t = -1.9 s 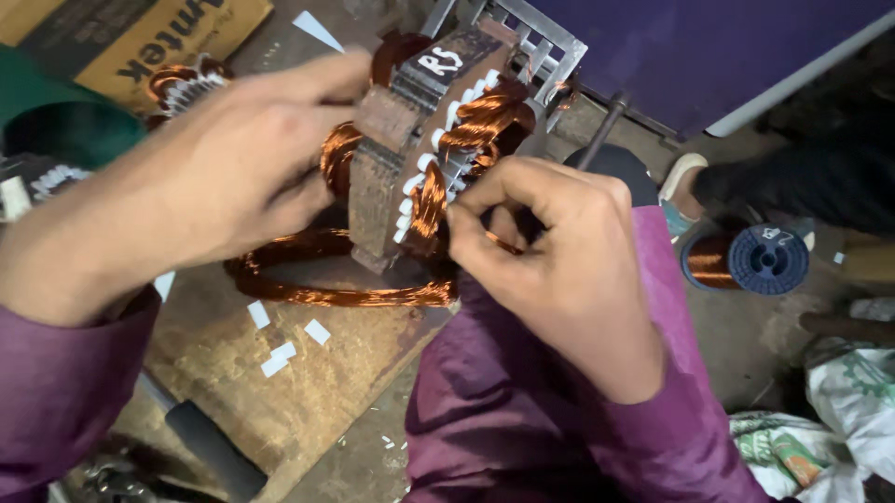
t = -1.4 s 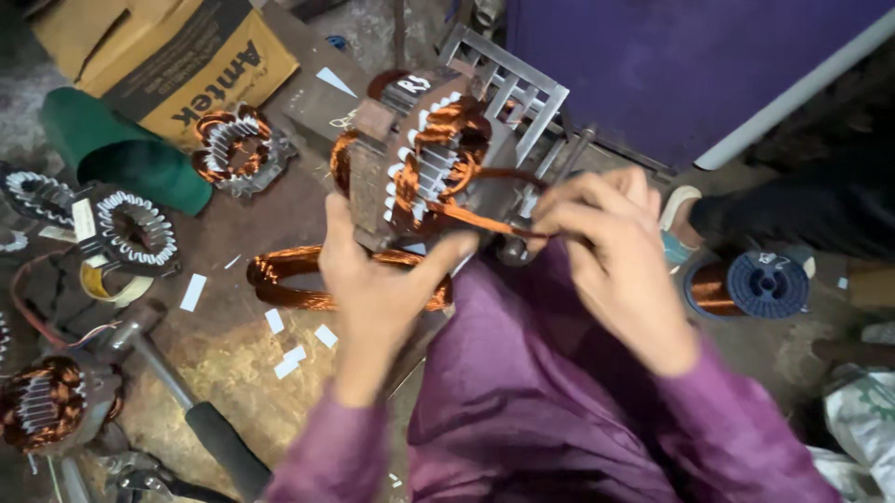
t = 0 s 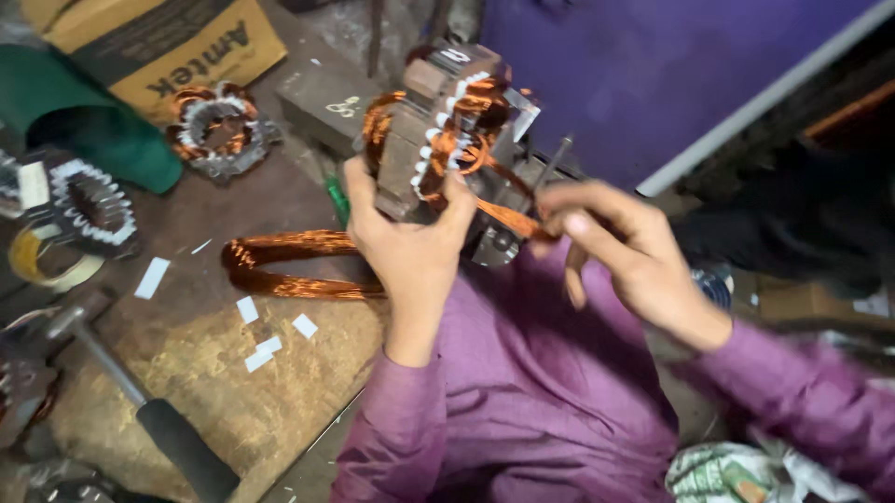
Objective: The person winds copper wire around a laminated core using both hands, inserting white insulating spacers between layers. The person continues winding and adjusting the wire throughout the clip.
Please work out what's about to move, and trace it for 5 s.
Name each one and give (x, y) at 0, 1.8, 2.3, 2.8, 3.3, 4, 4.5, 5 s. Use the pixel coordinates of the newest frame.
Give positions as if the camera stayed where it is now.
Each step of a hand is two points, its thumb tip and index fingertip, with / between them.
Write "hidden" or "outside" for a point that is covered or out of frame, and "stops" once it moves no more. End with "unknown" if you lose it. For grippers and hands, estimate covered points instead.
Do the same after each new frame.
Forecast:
laminated stator core marked RS: (434, 133) (379, 107) (407, 134) (346, 150) (346, 150) (346, 150) (383, 136) (371, 128)
copper wire coil: (496, 196) (409, 112) (437, 136) (388, 155) stops
white insulating paper strip: (303, 326) (303, 326) (303, 326) (303, 326) (340, 381) (464, 334) hidden hidden
left hand: (455, 176)/(402, 160) (379, 115)/(384, 69) (368, 144)/(363, 128) unknown
right hand: (546, 258)/(534, 239) (467, 129)/(466, 116) (454, 116)/(468, 121) (436, 114)/(456, 139) (349, 394)/(327, 366) (451, 343)/(452, 323) (438, 145)/(443, 144) (431, 145)/(438, 135)

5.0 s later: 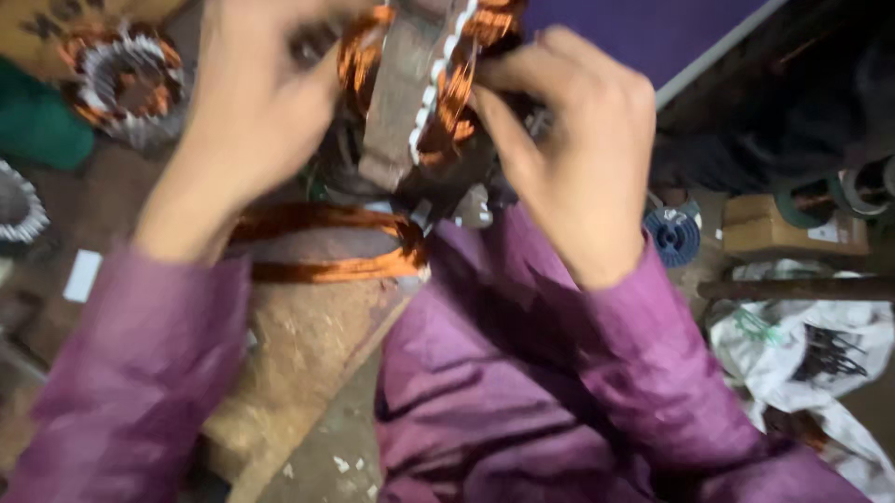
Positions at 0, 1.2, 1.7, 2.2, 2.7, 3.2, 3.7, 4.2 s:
laminated stator core marked RS: (415, 77) (449, 66) (465, 69) (446, 80) (451, 75) (457, 84) (434, 106) (434, 106)
copper wire coil: (454, 98) (473, 112) (479, 120) (451, 144) (461, 137) (478, 128) hidden hidden
white insulating paper strip: (250, 336) (250, 336) (250, 336) (250, 336) (250, 336) (250, 336) (320, 357) (385, 377)
left hand: (360, 82)/(368, 48) (420, 128)/(438, 84) (325, 97)/(370, 69) (319, 99)/(375, 86) (315, 115)/(362, 86) (342, 162)/(358, 121) (256, 272)/(177, 199) (374, 402)/(359, 394)
right hand: (486, 98)/(499, 83) (470, 146)/(471, 123) (488, 162)/(488, 147) (462, 170)/(464, 151) (473, 156)/(480, 146) (474, 205)/(473, 157) (336, 446)/(274, 395) (390, 386)/(378, 375)

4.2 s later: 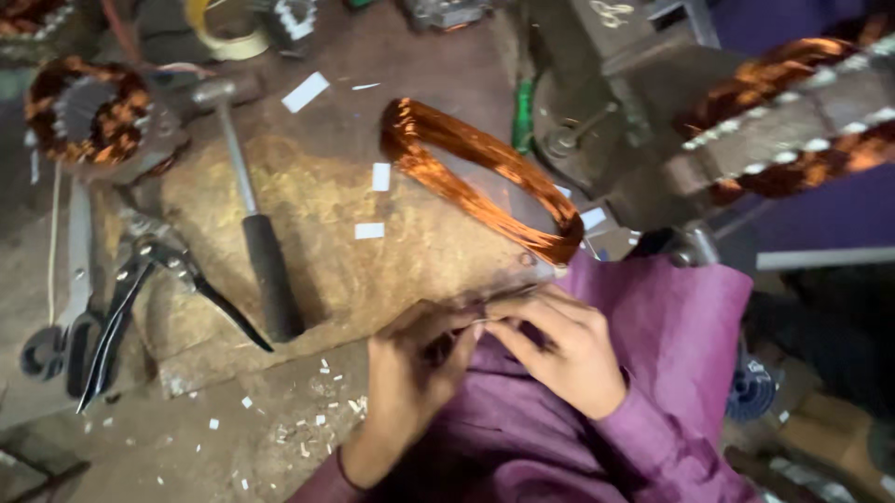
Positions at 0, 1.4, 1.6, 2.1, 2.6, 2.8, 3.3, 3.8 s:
laminated stator core marked RS: (797, 126) (756, 89) (773, 88) (715, 133) (813, 165) (827, 171) (835, 119) (821, 117)
copper wire coil: hidden (715, 153) (738, 143) (712, 197) (818, 218) (843, 236) (821, 200) (798, 194)
left hand: (476, 332)/(469, 317) (701, 134)/(681, 55) (708, 72)/(713, 39) (662, 118)/(689, 116) outside outside/(879, 79) (848, 99)/(817, 44) (820, 122)/(795, 64)
right hand: (498, 329)/(497, 313) (762, 156)/(770, 148) (774, 166)/(797, 141) (792, 249)/(781, 211) (643, 314)/(660, 297) (641, 251)/(644, 249) (682, 195)/(838, 160) (679, 279)/(706, 290)

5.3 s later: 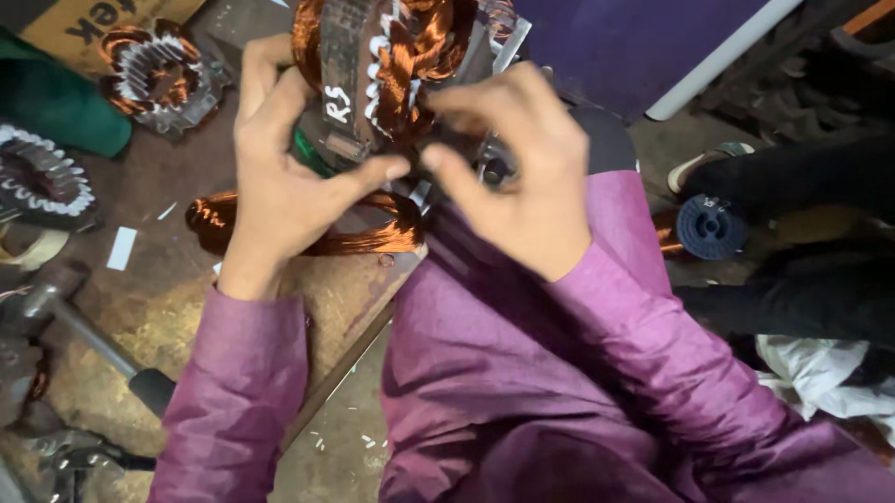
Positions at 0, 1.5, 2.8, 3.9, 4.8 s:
laminated stator core marked RS: (366, 67) (371, 45) (371, 45) (371, 45) (359, 34)
long copper wire coil: (308, 224) (266, 220) (547, 276) (445, 95) (429, 105)
left hand: (409, 167)/(352, 77) (233, 320)/(230, 318) (398, 311)/(404, 352) (293, 37)/(321, 42) (328, 65)/(354, 3)
right hand: (442, 151)/(455, 106) (331, 245)/(328, 223) (704, 213)/(683, 225) (426, 117)/(438, 94) (444, 81)/(444, 69)

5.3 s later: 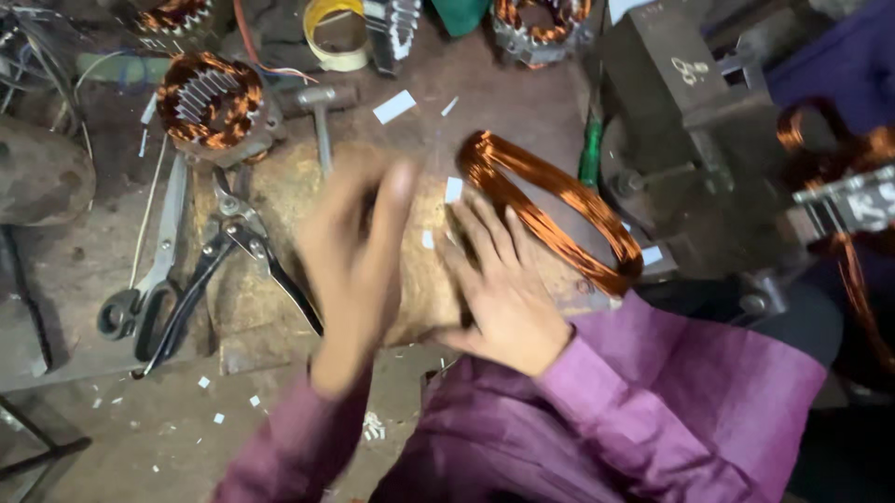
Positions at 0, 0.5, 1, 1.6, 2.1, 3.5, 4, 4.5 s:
laminated stator core marked RS: (856, 203) (856, 203) (856, 203) (856, 203) outside outside outside outside
long copper wire coil: (856, 286) (856, 286) (856, 286) (856, 286) (856, 286) outside outside outside
white insulating paper strip: (428, 239) (602, 380) (609, 390) (853, 293) hidden hidden hidden hidden
white insulating paper strip: (453, 190) (453, 190) (453, 190) (453, 190) (453, 190) (453, 190) (470, 245) (487, 298)
left hand: (417, 184)/(420, 178) (598, 381)/(592, 374) (702, 464)/(716, 414) (863, 236)/(850, 212) (867, 193)/outside (815, 186)/(866, 179) (670, 162)/(743, 130) (478, 344)/(489, 298)
right hand: (458, 340)/(459, 258) (626, 403)/(637, 386) (730, 438)/(752, 420) outside outside outside (845, 371)/(883, 350) (650, 378)/(669, 374)

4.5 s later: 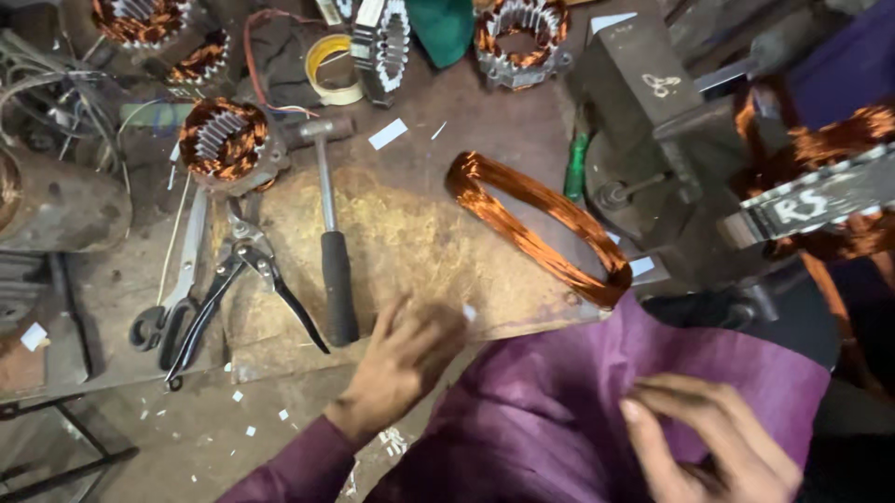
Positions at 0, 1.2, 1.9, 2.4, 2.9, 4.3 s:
laminated stator core marked RS: (825, 203) (825, 203) (833, 175) (841, 173) (805, 189) (760, 181)
long copper wire coil: (846, 300) (846, 300) (835, 302) (840, 284) (812, 319) (752, 305)
left hand: (457, 361)/(463, 314) (772, 291)/(744, 164) (751, 265)/(728, 184) (745, 259)/(732, 178) (749, 263)/(733, 172) (748, 177)/(724, 165)
right hand: (618, 383)/(636, 377) (878, 292)/outside (833, 271)/(857, 243) (829, 258)/(855, 230) (804, 262)/(827, 263) (750, 417)/(742, 401)

